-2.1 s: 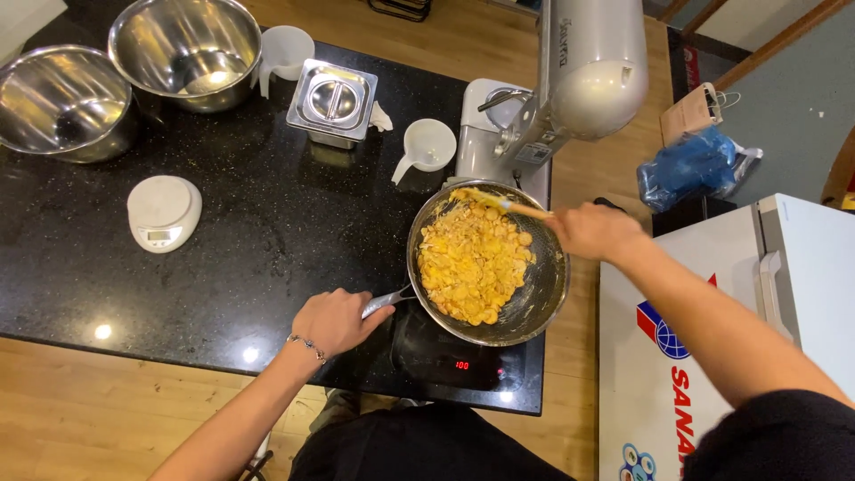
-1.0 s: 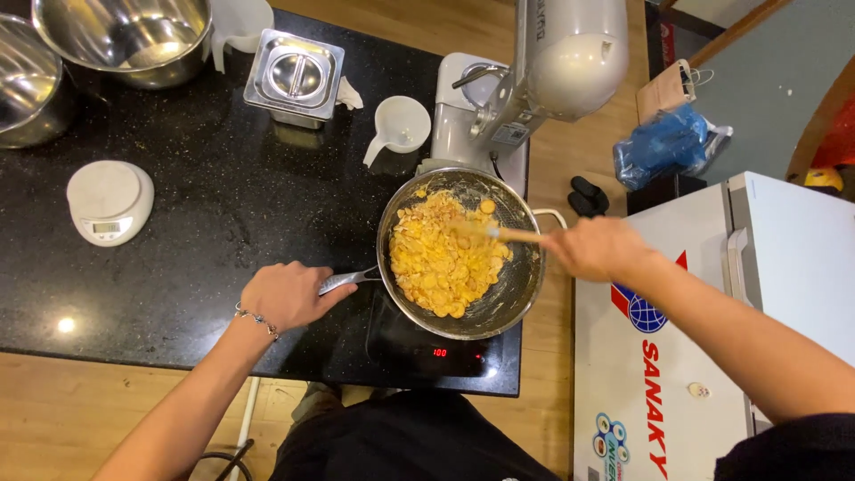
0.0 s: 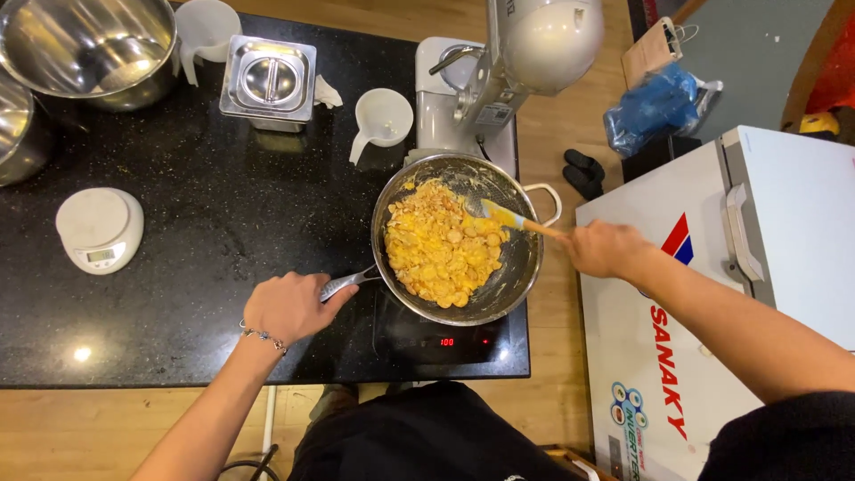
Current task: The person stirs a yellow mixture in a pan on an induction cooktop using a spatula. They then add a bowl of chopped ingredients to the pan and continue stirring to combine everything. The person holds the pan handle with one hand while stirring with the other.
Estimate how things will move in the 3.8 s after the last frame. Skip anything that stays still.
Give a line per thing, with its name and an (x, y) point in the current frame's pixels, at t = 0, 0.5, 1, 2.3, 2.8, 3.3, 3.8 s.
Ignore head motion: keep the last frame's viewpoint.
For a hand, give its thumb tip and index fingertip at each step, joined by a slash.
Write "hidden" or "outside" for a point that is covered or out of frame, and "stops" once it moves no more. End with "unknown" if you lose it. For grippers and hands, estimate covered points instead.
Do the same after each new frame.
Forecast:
wooden-handled spatula with light blue head: (541, 230) (535, 318) (442, 328) (510, 289) (518, 278) (529, 252) (487, 315)
left hand: (352, 290)/(322, 303) (361, 304)/(334, 315) (377, 322)/(353, 329) stops
right hand: (563, 238)/(584, 250) (536, 317)/(547, 347) (438, 317)/(446, 332) (506, 291)/(506, 332) (521, 286)/(528, 318) (514, 253)/(528, 288) (482, 309)/(484, 348)

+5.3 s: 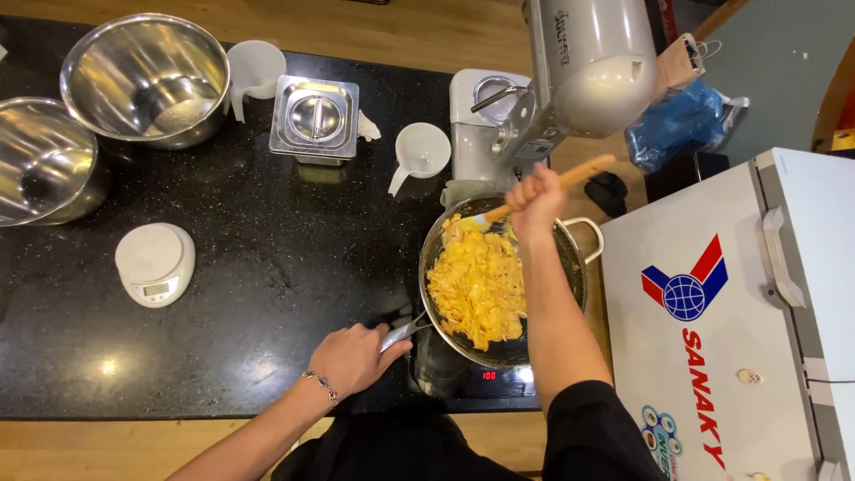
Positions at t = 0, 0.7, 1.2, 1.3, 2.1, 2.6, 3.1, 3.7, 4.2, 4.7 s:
wooden-handled spatula with light blue head: (532, 198) (525, 365) (621, 252) (598, 222) (432, 338) (596, 236) (504, 354) (524, 327) (611, 327) (497, 365)
left hand: (407, 345)/(378, 347) (413, 349)/(384, 362) (414, 343)/(386, 358) (413, 344)/(385, 356) (402, 350)/(381, 353) (405, 352)/(377, 362) (409, 354)/(374, 369) (412, 359)/(380, 376) stops
right hand: (531, 168)/(543, 196) (500, 391)/(533, 394) (629, 228)/(621, 253) (609, 190)/(606, 216) (421, 366)/(437, 362) (584, 226)/(587, 249) (482, 374)/(513, 390) (503, 330)/(511, 359) (608, 320)/(605, 333) (501, 341)/(496, 376)

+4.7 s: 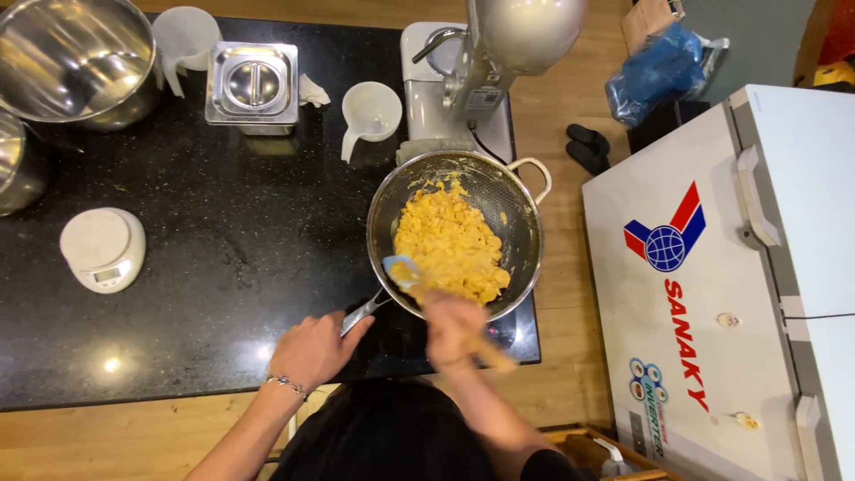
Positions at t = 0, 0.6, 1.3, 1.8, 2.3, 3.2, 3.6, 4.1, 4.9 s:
wooden-handled spatula with light blue head: (448, 314) (567, 277) (479, 331) (515, 275) (581, 275) (519, 308) (542, 268) (540, 252) (587, 238)
right hand: (449, 289)/(449, 326) (625, 260)/(589, 290) (472, 329)/(467, 354) (585, 270)/(563, 295) (667, 257)/(631, 289) (590, 305)/(562, 332) (622, 261)/(598, 274) (608, 234)/(591, 266) (656, 214)/(624, 248)

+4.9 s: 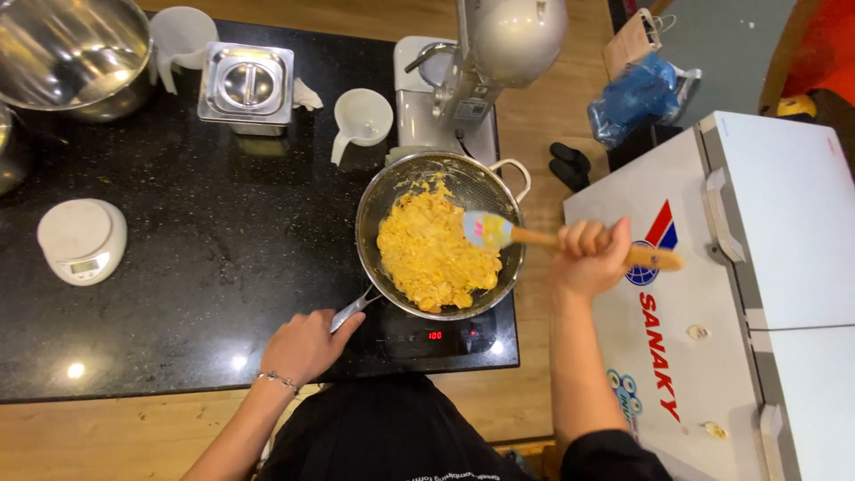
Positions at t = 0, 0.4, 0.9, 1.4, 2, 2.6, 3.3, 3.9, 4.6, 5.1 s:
wooden-handled spatula with light blue head: (564, 243) (551, 208) (522, 194) (498, 207) (496, 193) (484, 195) (488, 201) (525, 299) (423, 269) (494, 275)
right hand: (627, 222)/(598, 254) (584, 188)/(573, 192) (553, 206)/(556, 209) (528, 216)/(524, 208) (528, 211)/(530, 204) (500, 205)/(511, 204) (499, 212)/(513, 214) (521, 309)/(542, 332) (428, 265)/(438, 277) (492, 268)/(480, 284)

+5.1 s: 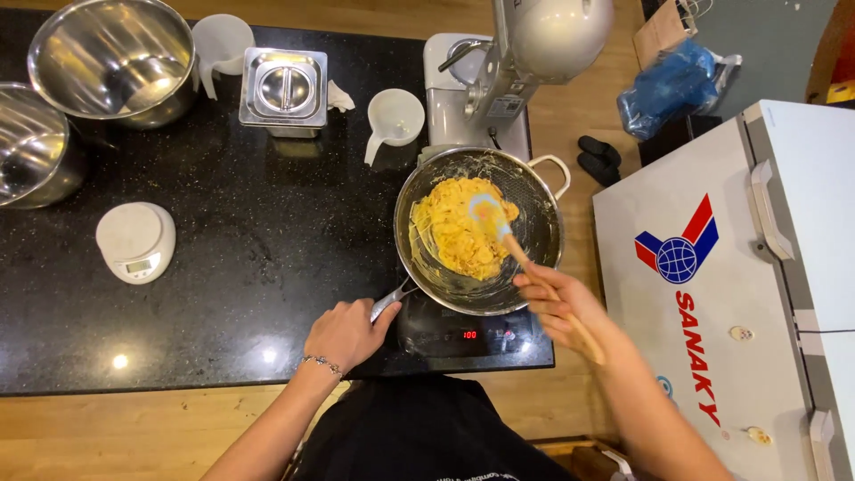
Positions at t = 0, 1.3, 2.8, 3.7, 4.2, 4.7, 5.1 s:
wooden-handled spatula with light blue head: (532, 273) (514, 224) (569, 280) (546, 308) (429, 275) (502, 258) (503, 253)
right hand: (530, 265)/(517, 282) (519, 241)/(530, 257) (563, 279)/(571, 296) (541, 320)/(548, 326) (428, 265)/(421, 269) (509, 253)/(501, 264) (501, 246)/(491, 270)

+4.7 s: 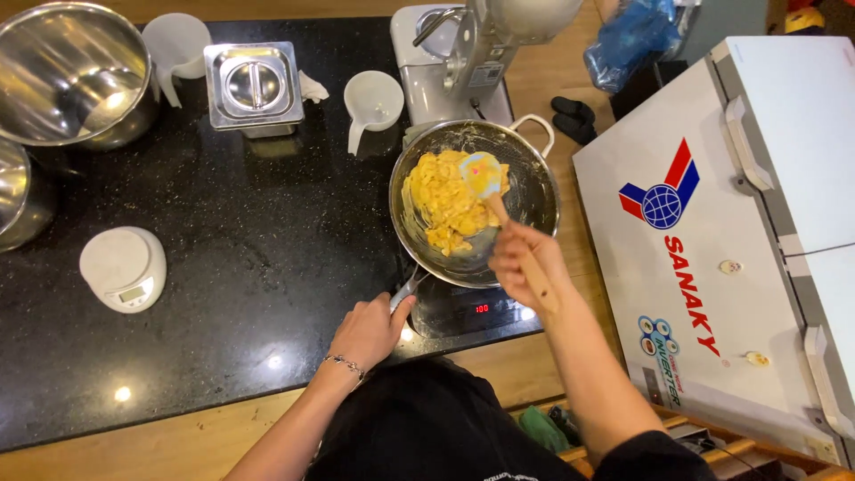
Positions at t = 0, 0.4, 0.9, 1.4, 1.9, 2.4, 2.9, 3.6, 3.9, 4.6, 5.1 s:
wooden-handled spatula with light blue head: (508, 230) (507, 225) (485, 272) (525, 234) (526, 281) (517, 272) (518, 237) (529, 231) (547, 268) (484, 228) (564, 200)
right hand: (513, 224)/(507, 236) (504, 218)/(497, 243) (480, 264)/(484, 294) (518, 229)/(518, 257) (512, 265)/(528, 287) (509, 256)/(515, 274) (511, 237)/(521, 268) (531, 237)/(547, 254) (541, 259)/(547, 289) (480, 245)/(489, 266) (559, 194)/(562, 214)

